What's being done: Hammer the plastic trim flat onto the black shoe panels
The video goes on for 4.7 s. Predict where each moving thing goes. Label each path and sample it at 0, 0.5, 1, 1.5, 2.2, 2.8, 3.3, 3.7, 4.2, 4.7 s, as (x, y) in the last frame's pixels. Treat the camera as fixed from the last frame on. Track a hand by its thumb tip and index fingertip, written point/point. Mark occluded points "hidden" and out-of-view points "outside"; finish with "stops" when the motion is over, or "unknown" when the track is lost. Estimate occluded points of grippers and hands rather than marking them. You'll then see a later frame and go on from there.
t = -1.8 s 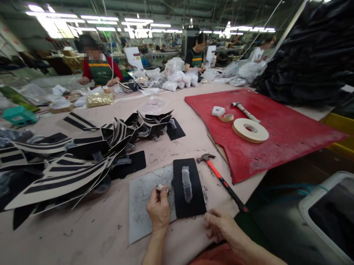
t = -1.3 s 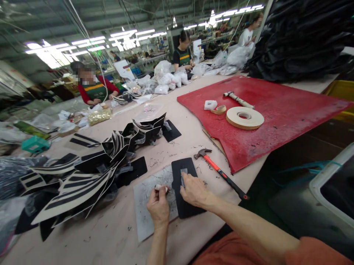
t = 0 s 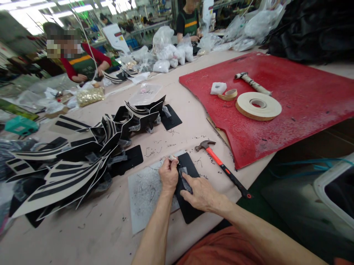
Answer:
claw hammer with orange and black handle: (221, 166) (220, 169) (206, 163) (213, 161) (219, 164) (219, 164) (219, 164) (219, 164) (218, 166) (210, 167)
small white-wrapped punch tool: (173, 159) (174, 160) (177, 161) (177, 160) (153, 158) (164, 164) (174, 161) (176, 161) (177, 163) (180, 165)
black panel with plastic trim: (188, 188) (188, 188) (188, 188) (188, 188) (189, 190) (192, 188) (193, 188) stops
left hand: (175, 159)/(177, 159) (179, 162)/(181, 159) (179, 163)/(183, 162) (179, 163)/(183, 162) (153, 156)/(156, 158) (166, 163)/(168, 162) (176, 161)/(178, 161) (179, 162)/(180, 161) (181, 164)/(183, 162) (183, 165)/(184, 165)
right hand: (185, 189)/(183, 174) (216, 169)/(217, 171) (206, 163)/(212, 165) (212, 168)/(217, 171) (187, 186)/(185, 187) (185, 178)/(186, 167) (184, 178)/(190, 179) (183, 179)/(188, 177) (217, 168)/(218, 168) (213, 169)/(218, 170)

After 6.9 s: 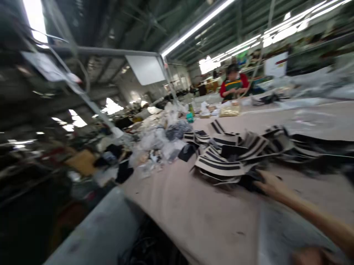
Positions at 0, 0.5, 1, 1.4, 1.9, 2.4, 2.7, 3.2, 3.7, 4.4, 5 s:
small white-wrapped punch tool: hidden hidden (304, 242) (334, 242) outside outside outside outside outside outside (333, 212)
black panel with plastic trim: (252, 180) (300, 225) outside outside outside outside outside outside outside outside outside

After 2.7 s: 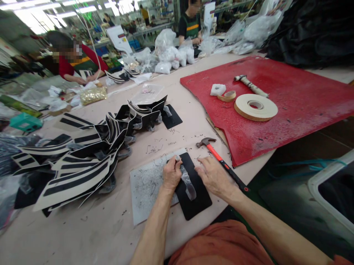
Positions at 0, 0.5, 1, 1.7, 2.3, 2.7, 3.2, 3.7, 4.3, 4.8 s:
claw hammer with orange and black handle: (221, 160) (215, 159) (230, 118) (218, 162) (218, 162) (218, 162) (218, 162) (218, 162) (219, 166) (205, 159)
small white-wrapped punch tool: (177, 158) (177, 160) (177, 159) (177, 160) (144, 158) (161, 162) (173, 154) (176, 154) (178, 155) (180, 157)
black panel with plastic trim: (190, 186) (190, 186) (190, 186) (190, 187) (182, 187) (192, 185) (193, 181) stops
left hand: (179, 161)/(181, 159) (180, 161)/(182, 160) (180, 162)/(182, 161) (180, 162)/(181, 161) (146, 155)/(148, 155) (165, 161)/(167, 163) (176, 154)/(177, 153) (178, 154)/(179, 153) (181, 156)/(182, 153) (182, 157)/(184, 157)
right hand: (197, 167)/(197, 161) (210, 157)/(213, 164) (214, 142)/(215, 147) (197, 178)/(189, 169) (193, 174)/(190, 172) (184, 172)/(185, 164) (182, 170)/(185, 164) (183, 170)/(185, 163) (214, 163)/(214, 161) (203, 160)/(209, 162)

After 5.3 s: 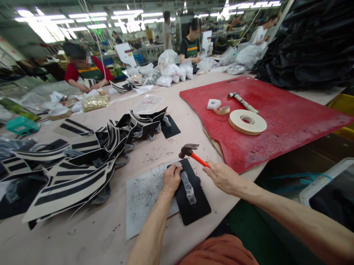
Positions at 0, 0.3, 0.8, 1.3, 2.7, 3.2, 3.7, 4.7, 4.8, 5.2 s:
claw hammer with orange and black handle: (207, 166) (211, 153) (211, 170) (219, 173) stops
small white-wrapped punch tool: (178, 165) (178, 166) (178, 166) (156, 167) hidden hidden hidden (110, 185) (133, 186) (161, 176)
black panel with plastic trim: hidden hidden hidden hidden hidden hidden hidden (180, 170) (183, 192) (184, 196)
pile of black and beige striped panels: (90, 157) (90, 157) (90, 157) (90, 157) (90, 157) (110, 158) (124, 158) (122, 155) stops
left hand: (180, 169)/(183, 168) (180, 168)/(182, 166) (180, 169)/(183, 167) (155, 166)/(159, 168) unknown
right hand: (205, 173)/(207, 175) (203, 159)/(204, 163) (209, 171)/(211, 173) (188, 177)/(183, 177) (150, 113)/(155, 115) unknown

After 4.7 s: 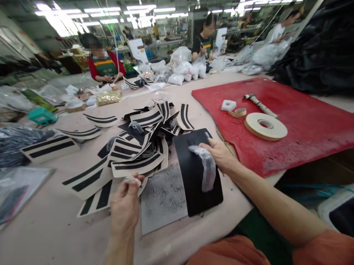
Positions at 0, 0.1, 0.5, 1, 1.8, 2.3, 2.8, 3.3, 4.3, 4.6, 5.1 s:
claw hammer with orange and black handle: (231, 175) (231, 175) (231, 175) (231, 175) (232, 181) (226, 168) (251, 135) (231, 176) (237, 183) stops
small white-wrapped punch tool: (133, 180) (153, 183) (177, 174) (183, 168) (187, 168) (189, 169) (189, 169) (189, 169) (173, 170) (182, 167) (187, 166)
black panel with plastic trim: (199, 171) (200, 192) (201, 197) (200, 196) (202, 198) (202, 198) (202, 198) (202, 198) (203, 197) stops
left hand: (136, 179)/(137, 177) (154, 183)/(154, 179) (180, 173)/(178, 170) (185, 167)/(185, 166) (191, 170)/(191, 167) (192, 171)/(193, 169) (192, 171)/(193, 170) (192, 172)/(193, 170) (178, 170)/(177, 168) (186, 167)/(185, 165) (190, 166)/(189, 165)
right hand: (199, 146)/(199, 150) (196, 163)/(198, 165) (206, 181)/(202, 171) (193, 186)/(194, 185) (224, 181)/(225, 174) (227, 169)/(227, 177) (230, 157)/(226, 160) (230, 176)/(232, 180) (202, 181)/(203, 173) (194, 186)/(196, 178) (193, 186)/(196, 178)

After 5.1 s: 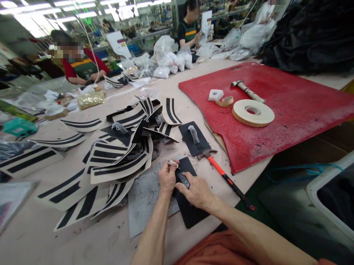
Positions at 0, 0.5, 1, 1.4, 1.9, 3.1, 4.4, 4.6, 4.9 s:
claw hammer with orange and black handle: (222, 174) (221, 173) (209, 161) (229, 121) (217, 171) (225, 179) stops
small white-wrapped punch tool: (173, 163) (174, 163) (176, 162) (178, 164) (178, 165) (156, 181) (160, 173) (174, 163) (170, 166)
black panel with plastic trim: (194, 138) (194, 138) (194, 138) (194, 138) (194, 138) (194, 138) (191, 194) stops
left hand: (175, 163)/(175, 162) (179, 164)/(179, 164) (180, 166)/(182, 165) (180, 166)/(182, 164) (181, 166)/(183, 165) (158, 178)/(162, 179) (163, 172)/(163, 168) (176, 163)/(177, 162) (172, 165)/(173, 164)
right hand: (177, 183)/(182, 174) (215, 169)/(219, 167) (203, 162)/(206, 168) (206, 143)/(206, 145) (213, 168)/(216, 174) (96, 257)/(87, 248) (185, 185)/(185, 178) (184, 184)/(184, 180) (183, 182)/(183, 178)

